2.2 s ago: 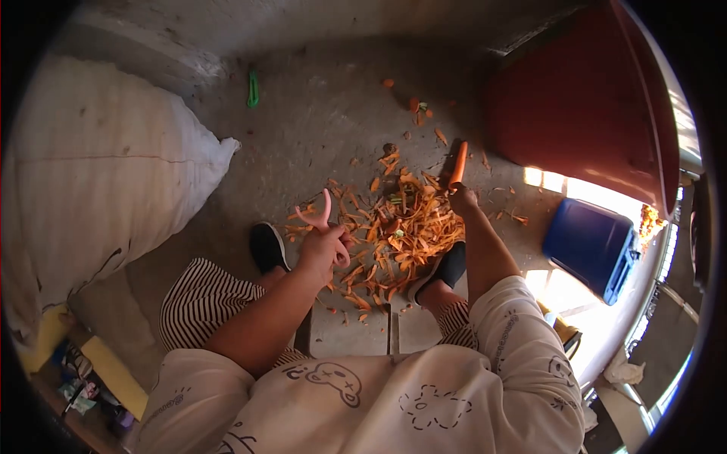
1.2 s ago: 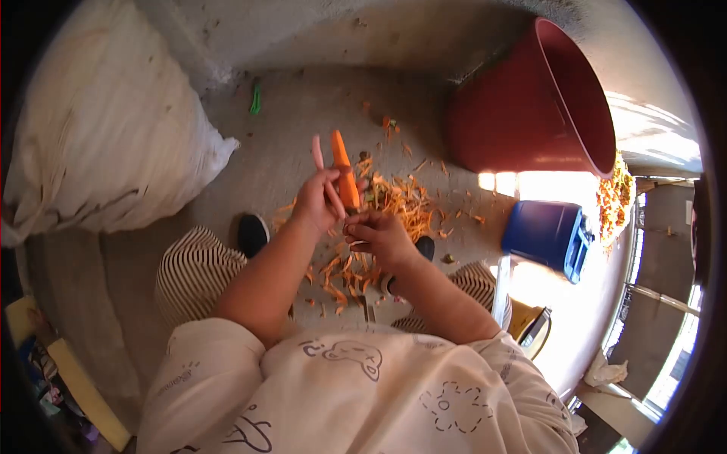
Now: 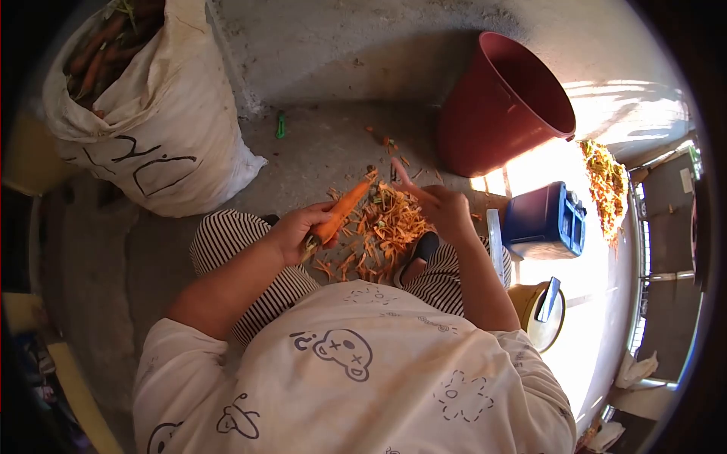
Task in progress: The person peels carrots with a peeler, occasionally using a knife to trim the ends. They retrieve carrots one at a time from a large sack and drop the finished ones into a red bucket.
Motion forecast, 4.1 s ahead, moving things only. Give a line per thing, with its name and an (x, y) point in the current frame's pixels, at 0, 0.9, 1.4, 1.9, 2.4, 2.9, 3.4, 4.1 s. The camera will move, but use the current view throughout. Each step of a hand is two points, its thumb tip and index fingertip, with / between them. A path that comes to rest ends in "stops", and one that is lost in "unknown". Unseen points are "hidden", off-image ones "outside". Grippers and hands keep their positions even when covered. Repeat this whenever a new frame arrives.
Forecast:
slender peeled carrot: (342, 211) (362, 213) (356, 217) (361, 218) (384, 198) (387, 212) (390, 221) (372, 214)
pink peeler: (411, 186) (394, 187) (389, 191) (403, 189) (388, 234) (362, 200) hidden hidden
black-handled knife: (495, 250) (495, 250) (495, 250) (495, 250) (495, 250) (497, 260) (402, 185) (394, 184)
left hand: (329, 208)/(341, 207) (356, 200)/(372, 208) (352, 204)/(369, 206) (358, 222)/(367, 214) (376, 207)/(392, 208) (373, 231)/(380, 208) (367, 239)/(385, 222) (369, 223)/(367, 222)
right hand: (427, 205)/(424, 192) (411, 170)/(407, 171) (405, 179)/(404, 180) (423, 174)/(421, 176) (393, 244)/(392, 226) (487, 283)/(507, 272) (423, 229)/(414, 212) (398, 200)/(400, 209)

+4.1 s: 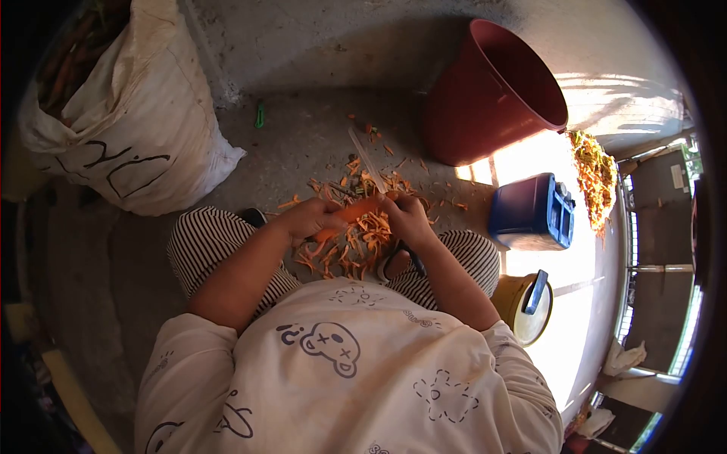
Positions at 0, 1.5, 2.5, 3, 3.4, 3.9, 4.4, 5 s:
slender peeled carrot: (352, 213) (357, 188) (352, 204) (367, 194) (510, 60) hidden hidden hidden
pink peeler: hidden (294, 182) (336, 187) (332, 180) (296, 161) (343, 161) (388, 171) (373, 172)
black-handled knife: (376, 177) (391, 161) (364, 177) (399, 195) (521, 118) (494, 255) stops
left hand: (348, 223)/(347, 220) (342, 195)/(317, 184) (336, 210)/(334, 196) (358, 207)/(347, 198) (317, 185)/(305, 182) (360, 195)/(357, 190) outside (103, 9)/(96, 9)
right hand: (380, 198)/(382, 206) (382, 190)/(394, 199) (371, 192)/(371, 208) (390, 175)/(386, 174) (512, 135)/(521, 120) (461, 275)/(493, 251) (378, 192)/(375, 186) (384, 186)/(380, 192)

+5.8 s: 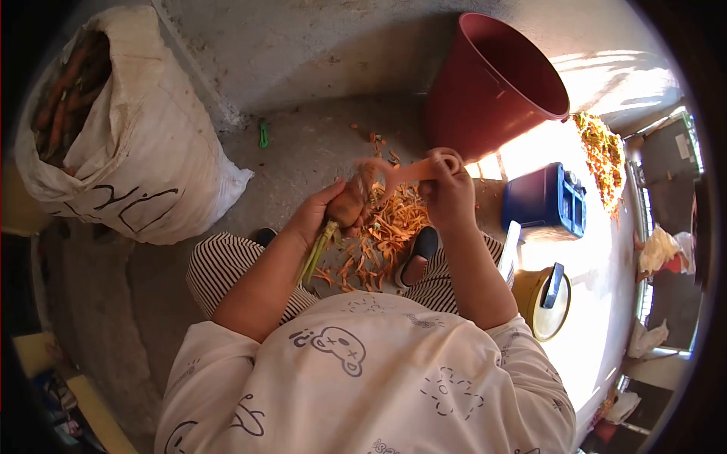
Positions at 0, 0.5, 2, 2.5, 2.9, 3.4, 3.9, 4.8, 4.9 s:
thick carrot with green stalks: (349, 202) (361, 220) (353, 224) (356, 223) (355, 223) (355, 230) (360, 222) (359, 226) (350, 225)
pink peeler: (407, 173) (399, 181) (372, 206) (404, 187) (442, 171) (453, 173) (409, 184) (408, 188) (450, 180)
left hand: (342, 180)/(363, 193) (349, 201)/(369, 218) (343, 201)/(361, 214) (347, 212)/(364, 226) (338, 216)/(355, 231) (338, 220)/(357, 234) (343, 211)/(362, 230) (342, 215)/(357, 233) (333, 215)/(347, 230)
right hand: (436, 154)/(431, 154) (423, 153)/(420, 156) (397, 179)/(387, 180) (421, 168)/(416, 169) (463, 158)/(459, 160) (464, 162)/(462, 162) (429, 172)/(427, 169) (426, 171)/(424, 173) (463, 166)/(462, 169)

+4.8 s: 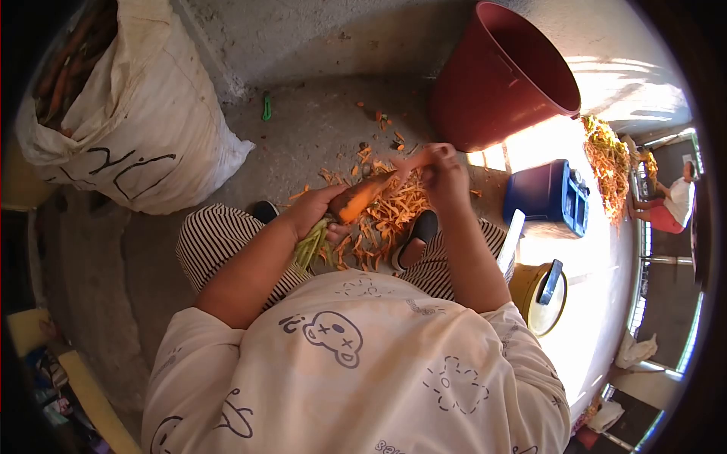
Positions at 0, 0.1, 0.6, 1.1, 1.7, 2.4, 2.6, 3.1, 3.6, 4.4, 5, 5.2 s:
thick carrot with green stalks: (360, 197) (351, 196) (353, 198) (349, 209) (356, 205) (346, 198) (351, 205) (354, 205) (352, 203) (350, 208) (341, 203) (338, 205)
pink peeler: (413, 162) (456, 161) (445, 157) (374, 188) (394, 176) (456, 158) (384, 183) (388, 182) (397, 176) (425, 165) (420, 161) (399, 167)
left hand: (343, 184)/(358, 204) (334, 184)/(348, 201) (339, 186)/(354, 205) (350, 185)/(361, 204) (347, 188)/(357, 211) (334, 192)/(349, 208) (344, 186)/(359, 208) (347, 189)/(357, 209) (345, 190)/(355, 210) (340, 197)/(351, 216) (329, 192)/(347, 214) (328, 192)/(347, 218)
right hand: (434, 147)/(431, 149) (471, 147)/(470, 151) (458, 145)/(455, 146) (401, 163)/(392, 165) (414, 155)/(410, 156) (478, 151)/(475, 150) (414, 157)/(410, 157) (408, 164)/(404, 162) (419, 157)/(414, 158) (439, 153)/(438, 153) (441, 149)/(439, 151) (419, 150)/(415, 151)

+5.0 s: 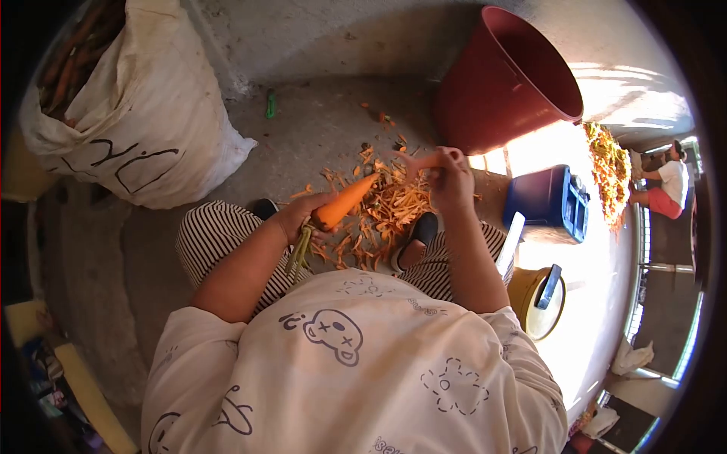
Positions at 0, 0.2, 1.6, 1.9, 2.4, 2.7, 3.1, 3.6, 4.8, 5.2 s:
thick carrot with green stalks: (344, 202) (342, 204) (351, 199) (344, 192) (369, 183) (372, 194) (379, 206) (368, 207) (356, 189) (360, 181)
pink peeler: (424, 162) (403, 168) (375, 189) (447, 154) (387, 193) (362, 195) (369, 186) (358, 182) hidden hidden
black-handled knife: (510, 247) (510, 247) (510, 247) (510, 247) (510, 247) (505, 259) (483, 218) (402, 173) (364, 175) (391, 176)
left hand: (333, 191)/(350, 213) (332, 191)/(350, 217) (342, 181)/(359, 198) (338, 185)/(352, 197) (367, 182)/(385, 186) (372, 204)/(380, 195) (374, 225)/(383, 210) (367, 224)/(378, 206) (360, 154)/(368, 167) (363, 161)/(375, 172)
right hand: (445, 151)/(443, 153) (423, 151)/(420, 153) (398, 166)/(397, 165) (474, 146)/(472, 144) (387, 238)/(384, 212) (491, 276)/(518, 259) (467, 241)/(482, 231) (400, 191)/(408, 198) (367, 206)/(391, 190) (375, 194)/(402, 184)

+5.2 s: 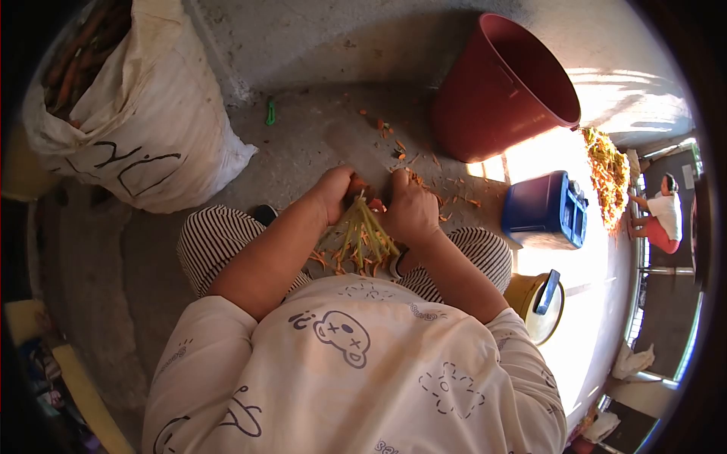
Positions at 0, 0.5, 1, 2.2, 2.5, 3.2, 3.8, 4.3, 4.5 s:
thick carrot with green stalks: (358, 187) (368, 184) (369, 186) (362, 187) (360, 186) (358, 187) (355, 206) (357, 190) (366, 179)
pink peeler: hidden (351, 158) (360, 163) (344, 174) (342, 171) hidden hidden hidden (343, 159)
black-handled knife: (386, 182) (390, 160) (380, 150) (373, 157) (375, 157) (391, 198) (367, 165) (373, 168) (394, 187)
left hand: (361, 167)/(373, 179) (368, 201)/(366, 167) (366, 202)/(371, 168) (356, 208)/(351, 188) (352, 202)/(343, 165) (351, 220)/(349, 216) (353, 256)/(360, 241) (370, 225)/(364, 216) (370, 200)/(358, 180)
right hand: (373, 200)/(399, 190) (388, 193)/(386, 187) (378, 193)/(382, 178) (380, 186)/(386, 191) (374, 188)/(387, 187) (385, 176)/(382, 202) (360, 219)/(387, 182) (370, 189)/(392, 196) (397, 176)/(396, 204)

